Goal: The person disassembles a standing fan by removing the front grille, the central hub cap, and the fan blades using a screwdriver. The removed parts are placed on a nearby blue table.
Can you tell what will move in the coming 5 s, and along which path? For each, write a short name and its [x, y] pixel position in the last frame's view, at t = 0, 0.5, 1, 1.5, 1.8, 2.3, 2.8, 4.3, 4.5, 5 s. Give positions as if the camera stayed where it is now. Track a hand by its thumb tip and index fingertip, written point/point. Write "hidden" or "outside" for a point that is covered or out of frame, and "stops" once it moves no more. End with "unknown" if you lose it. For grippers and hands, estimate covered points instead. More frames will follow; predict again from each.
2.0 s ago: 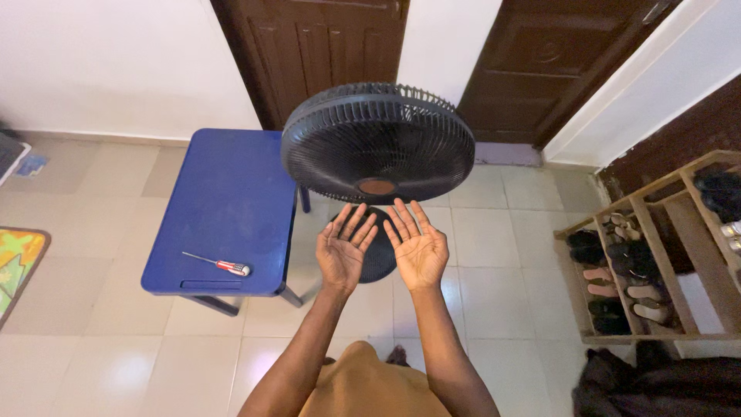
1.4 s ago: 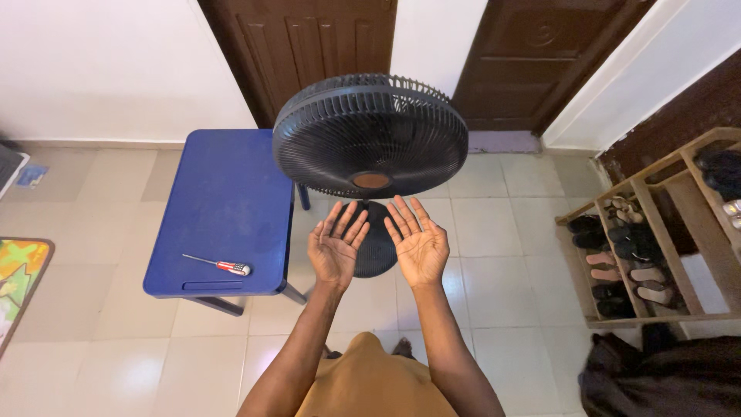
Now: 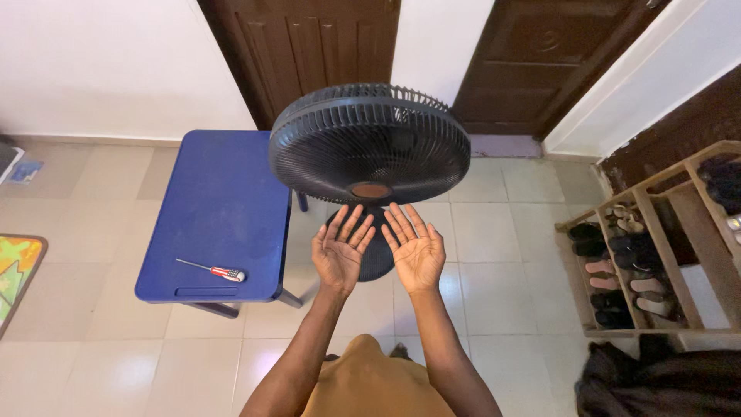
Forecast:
screwdriver with red and white handle: [215, 270] [215, 270] [215, 270] [212, 274] [242, 276] [338, 259] [371, 201] [371, 189] stops
left hand: [322, 225]/[347, 205] [300, 238]/[315, 226] [200, 262]/[209, 256] [197, 263]/[216, 263] [228, 273]/[237, 283] [319, 265]/[325, 268] [353, 137]/[348, 104] [351, 136]/[348, 109] stops
right hand: [432, 224]/[405, 205] [377, 223]/[357, 213] [241, 251]/[241, 243] [213, 280]/[212, 264] [237, 290]/[242, 278] [322, 274]/[326, 266] [360, 229]/[368, 211] [368, 216]/[361, 197] [371, 214]/[361, 200] [378, 211]/[364, 199]

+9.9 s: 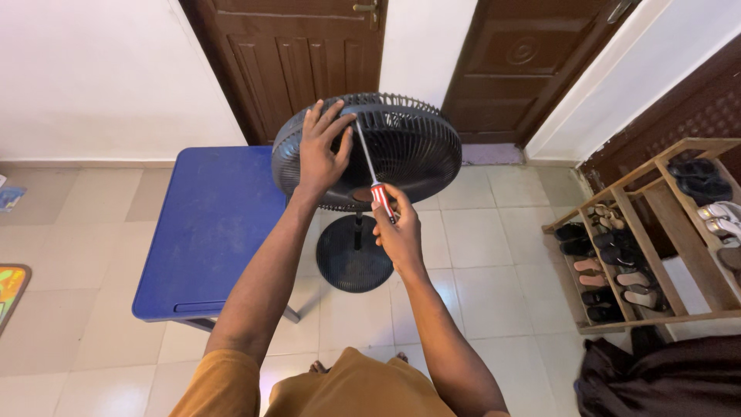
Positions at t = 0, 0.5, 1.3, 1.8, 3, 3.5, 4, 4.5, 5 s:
screwdriver with red and white handle: [376, 185] [398, 215] [474, 225] [485, 217] [480, 213] [484, 218] [487, 223] [486, 218] [485, 216]
left hand: [349, 131]/[352, 116] [357, 141]/[350, 113] [481, 161]/[488, 139] [456, 174]/[478, 152] [453, 160]/[470, 144] [457, 154]/[470, 143] [459, 164]/[467, 144] [461, 161]/[464, 144] [466, 160]/[470, 144]
right hand: [376, 203]/[380, 187] [404, 235]/[403, 219] [466, 239]/[471, 230] [485, 233]/[485, 222] [479, 225]/[478, 216] [485, 230]/[481, 223] [488, 236]/[485, 227] [489, 231]/[484, 223] [487, 228]/[483, 219]

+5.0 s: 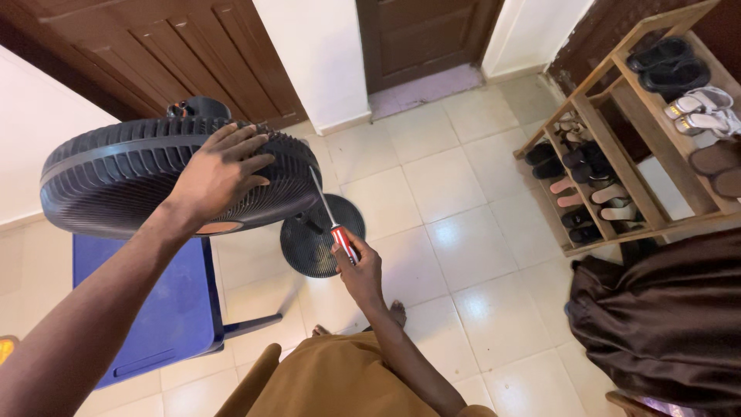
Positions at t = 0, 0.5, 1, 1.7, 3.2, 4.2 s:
screwdriver with red and white handle: [336, 227] [334, 227] [333, 224] [337, 206] [350, 214] [353, 201]
left hand: [266, 182]/[268, 158] [267, 184]/[270, 159] [266, 187]/[270, 160] [320, 229]/[317, 205] [341, 189]/[343, 179] [347, 187]/[350, 184]
right hand: [335, 245]/[338, 229] [335, 246]/[334, 231] [340, 234]/[337, 224] [330, 222]/[339, 216] [353, 226]/[351, 219] [361, 216]/[361, 206]

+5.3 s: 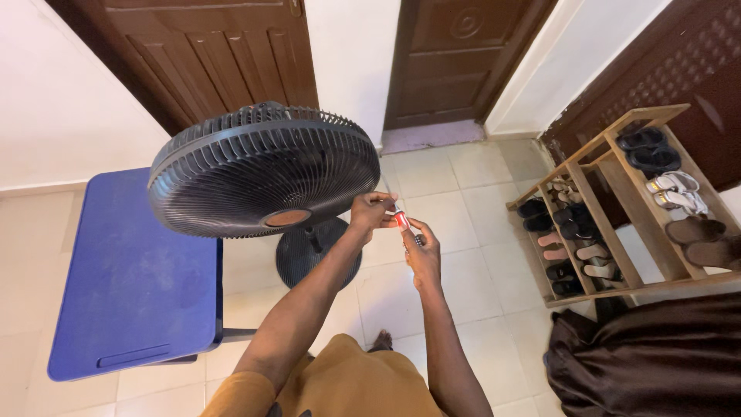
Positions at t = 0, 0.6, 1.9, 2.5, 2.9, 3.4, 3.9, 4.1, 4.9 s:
screwdriver with red and white handle: [397, 212] [391, 212] [252, 282] [156, 233] [150, 227] [145, 224] [167, 231] [171, 233] [173, 232]
black front fan grille with orange badge: [267, 184] [267, 184] [267, 184] [258, 186] [252, 188] [250, 190] [277, 190] stops
black standing fan: [278, 192] [278, 192] [278, 192] [263, 196] [257, 198] [254, 200] [275, 191] [274, 189] [267, 188]
left hand: [393, 198]/[393, 202] [385, 199]/[394, 196] [259, 264]/[266, 268] [143, 219]/[152, 201] [136, 211]/[150, 196] [135, 207]/[145, 192] [154, 216]/[171, 205] [158, 216]/[174, 205] [160, 214]/[180, 208]
right hand: [404, 224]/[403, 224] [405, 226]/[388, 230] [337, 238]/[335, 233] [342, 176]/[368, 151] [330, 186]/[364, 163] [338, 188]/[365, 171] [390, 189]/[382, 190] [368, 194]/[376, 183] [366, 196]/[372, 187]

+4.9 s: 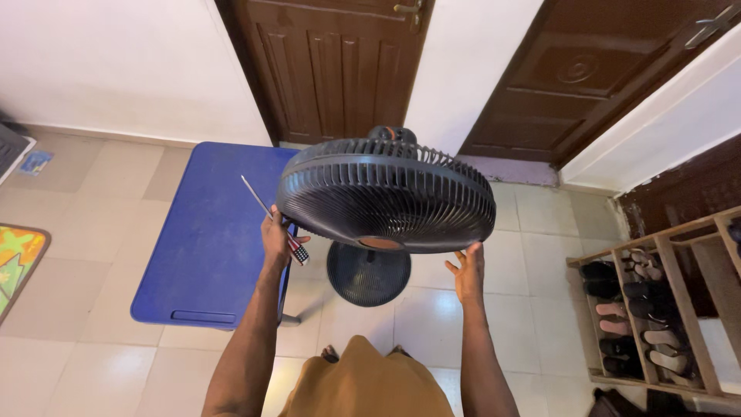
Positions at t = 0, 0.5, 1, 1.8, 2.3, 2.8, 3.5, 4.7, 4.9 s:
screwdriver with red and white handle: [279, 225] [266, 214] [292, 248] [345, 255] [343, 258] [342, 290] [290, 325] [189, 274] [190, 266]
black front fan grille with orange badge: [386, 208] [380, 216] [378, 217] [374, 224] [372, 230] [375, 246] [332, 266] [367, 245] [376, 248]
black standing fan: [381, 208] [378, 213] [376, 213] [380, 199] [384, 185] stops
left hand: [274, 206]/[288, 203] [269, 204]/[275, 190] [280, 231]/[284, 225] [331, 232]/[347, 228] [331, 240]/[346, 231] [325, 271]/[337, 262] [270, 311]/[277, 302] [175, 250]/[206, 224] [180, 241]/[216, 221]
right hand: [477, 243]/[475, 231] [374, 226]/[398, 173] [378, 227]/[397, 174] [374, 237]/[392, 195] [366, 235]/[377, 187] [372, 244]/[388, 190] [366, 276]/[380, 216] [516, 295]/[517, 275] [529, 292]/[528, 275]

